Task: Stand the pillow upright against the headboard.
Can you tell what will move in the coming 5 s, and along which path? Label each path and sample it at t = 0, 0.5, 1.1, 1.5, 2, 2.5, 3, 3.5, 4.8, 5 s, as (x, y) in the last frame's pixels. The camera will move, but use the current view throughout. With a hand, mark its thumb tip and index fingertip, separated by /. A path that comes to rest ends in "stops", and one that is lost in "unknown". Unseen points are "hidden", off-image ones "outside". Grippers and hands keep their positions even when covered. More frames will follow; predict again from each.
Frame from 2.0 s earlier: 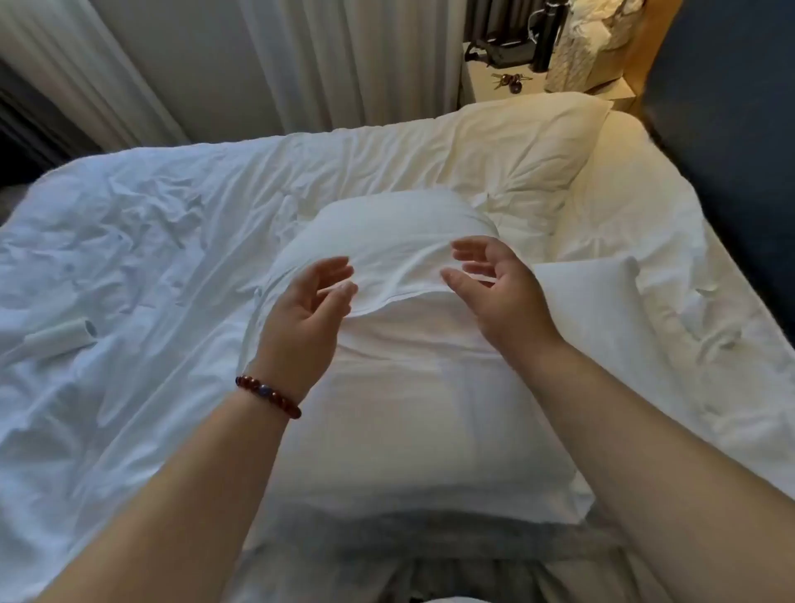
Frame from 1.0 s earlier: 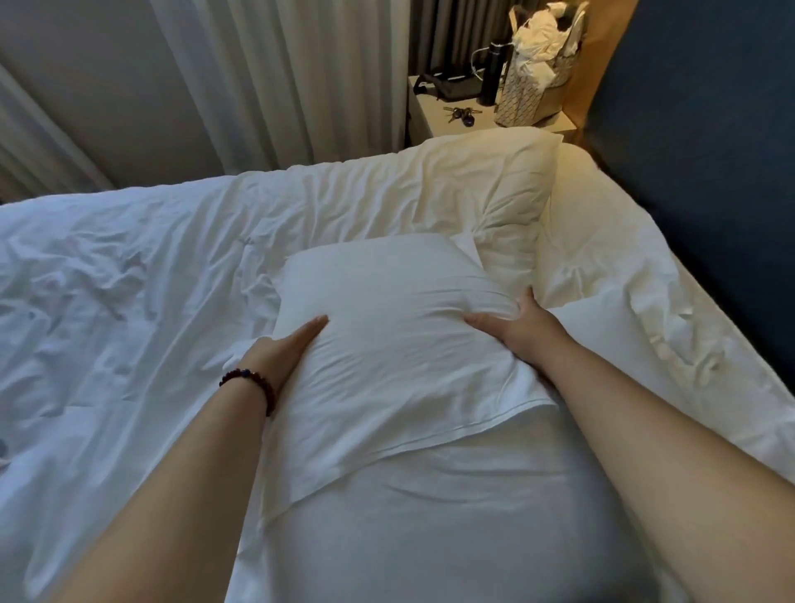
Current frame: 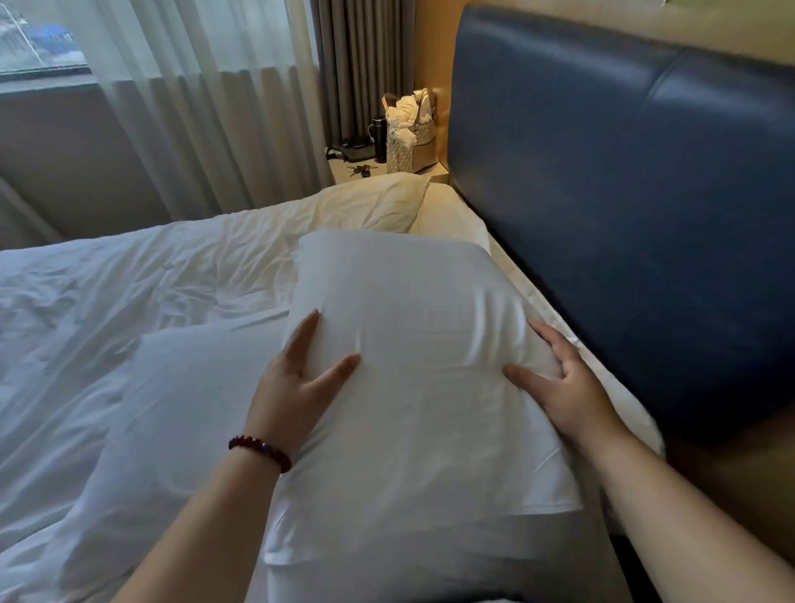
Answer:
white pillow with flanged border: (422, 416) (498, 328) (538, 174) (492, 74) (368, 94) (416, 189) (436, 211) (457, 222) (433, 172) (417, 168)
left hand: (355, 356)/(318, 306) (413, 266)/(366, 209) (475, 133)/(403, 88) (441, 16)/outside (369, 66)/(341, 18) (430, 157)/(429, 152) (416, 209)/(407, 218) (434, 216)/(418, 232) (364, 175)/(327, 190) (356, 175)/(316, 173)
right hand: (498, 367)/(524, 321) (570, 266)/(596, 214) (569, 123)/(581, 82) (532, 42)/(545, 1) (405, 116)/(428, 115) (432, 130)/(449, 151) (457, 169)/(485, 164) (466, 184)/(503, 181) (461, 171)/(479, 167) (447, 182)/(463, 193)

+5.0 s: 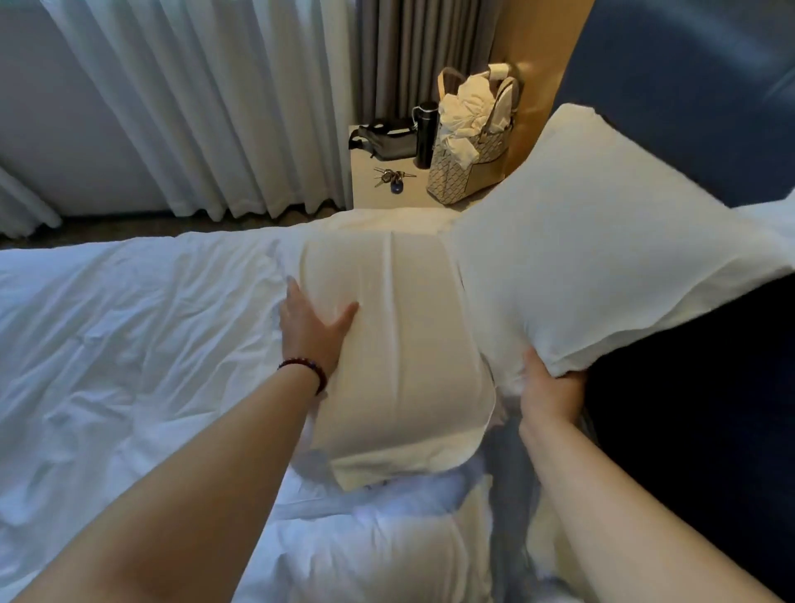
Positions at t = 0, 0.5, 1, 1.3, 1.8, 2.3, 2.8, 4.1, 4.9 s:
white pillow with flanged border: (470, 305) (458, 324) (470, 310) (512, 319) (513, 318) (497, 323) (522, 314) (496, 327) (492, 329)
left hand: (355, 301)/(288, 279) (353, 354)/(300, 324) (382, 334)/(342, 325) (428, 345)/(377, 324) (415, 353)/(375, 364) (384, 373)/(355, 368) (519, 356)/(506, 329) (395, 423)/(404, 442) (347, 448)/(347, 444)
right hand: (520, 344)/(545, 355) (574, 334)/(596, 345) (562, 270)/(587, 272) (614, 332)/(636, 348) (603, 335)/(616, 354) (603, 339)/(598, 361) (712, 356)/(718, 350) (497, 419)/(499, 424) (455, 429)/(452, 431)

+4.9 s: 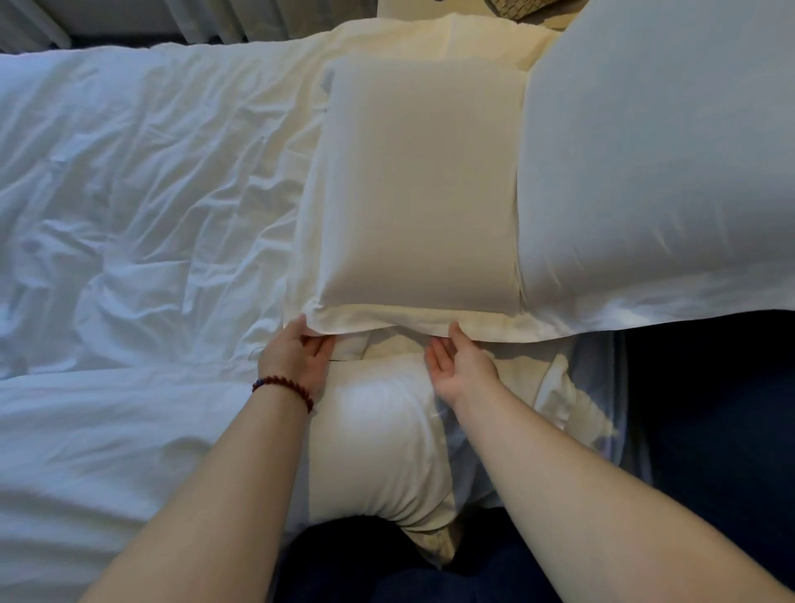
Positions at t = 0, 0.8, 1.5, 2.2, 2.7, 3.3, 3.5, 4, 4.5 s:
white pillow with flanged border: (519, 199) (515, 198) (512, 201) (492, 170) (511, 172) (511, 169) (508, 167) (530, 169) (530, 169)
left hand: (308, 321)/(313, 317) (276, 324)/(280, 320) (302, 223)/(309, 234) (259, 175)/(266, 169) (314, 111)/(323, 102) (351, 53)/(349, 76) (337, 53)/(324, 58) (384, 59)/(386, 37) (419, 129)/(404, 91)
right hand: (444, 320)/(442, 323) (425, 329)/(425, 334) (338, 180)/(349, 172) (410, 211)/(422, 157) (389, 82)/(404, 45) (407, 130)/(418, 97) (407, 135)/(416, 102) (415, 89)/(421, 77) (445, 118)/(466, 85)

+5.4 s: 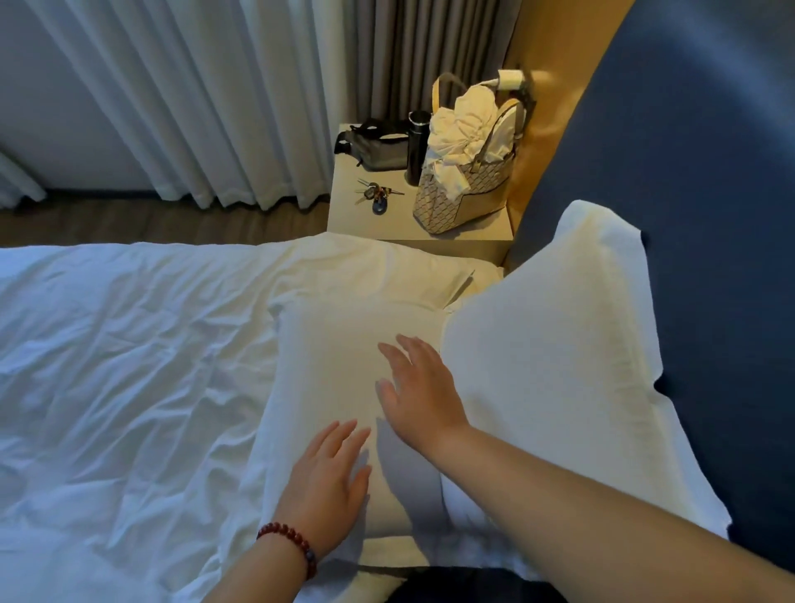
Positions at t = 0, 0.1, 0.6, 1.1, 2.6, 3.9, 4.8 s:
white pillow with flanged border: (460, 404) (460, 404) (460, 404) (460, 404) (449, 441) (441, 387) (439, 392)
left hand: (369, 455)/(367, 415) (360, 447)/(358, 407) (414, 455)/(427, 417) (646, 494)/(684, 470) (633, 460)/(642, 440) (609, 268)/(589, 267) (607, 279)/(591, 270)
right hand: (382, 375)/(382, 340) (378, 373)/(380, 336) (504, 431)/(522, 380) (627, 503)/(648, 464) (605, 473)/(665, 435) (570, 349)/(599, 333) (605, 378)/(647, 355)

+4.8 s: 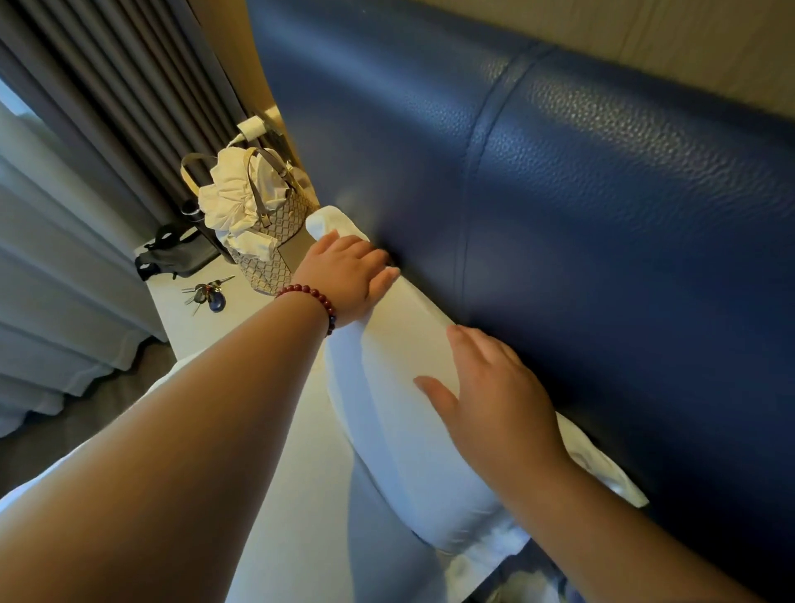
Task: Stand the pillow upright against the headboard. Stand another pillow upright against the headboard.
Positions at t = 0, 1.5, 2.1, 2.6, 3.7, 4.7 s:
white pillow with flanged border: (360, 441) (388, 481) stops
left hand: (392, 265)/(386, 260) (334, 595)/(340, 551) unknown
right hand: (414, 371)/(446, 317) (381, 516)/(383, 481) unknown

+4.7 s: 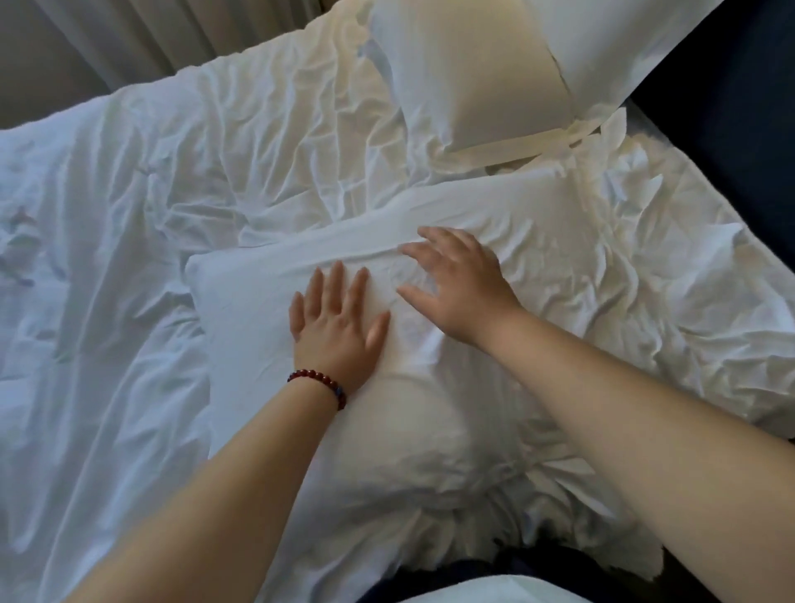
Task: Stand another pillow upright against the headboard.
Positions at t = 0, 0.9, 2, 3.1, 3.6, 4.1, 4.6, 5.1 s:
wrinkled white pillow: (397, 342) (397, 342) (397, 342) (415, 337) (441, 307) (560, 317) outside outside
left hand: (382, 308)/(358, 266) (372, 350)/(350, 308) (403, 389)/(388, 337) (490, 212)/(446, 202) (506, 153)/(439, 106) (693, 189)/outside outside outside
right hand: (400, 285)/(402, 243) (392, 340)/(397, 293) (468, 400)/(542, 382) (527, 324)/(552, 348) (598, 308)/(634, 307) outside unknown

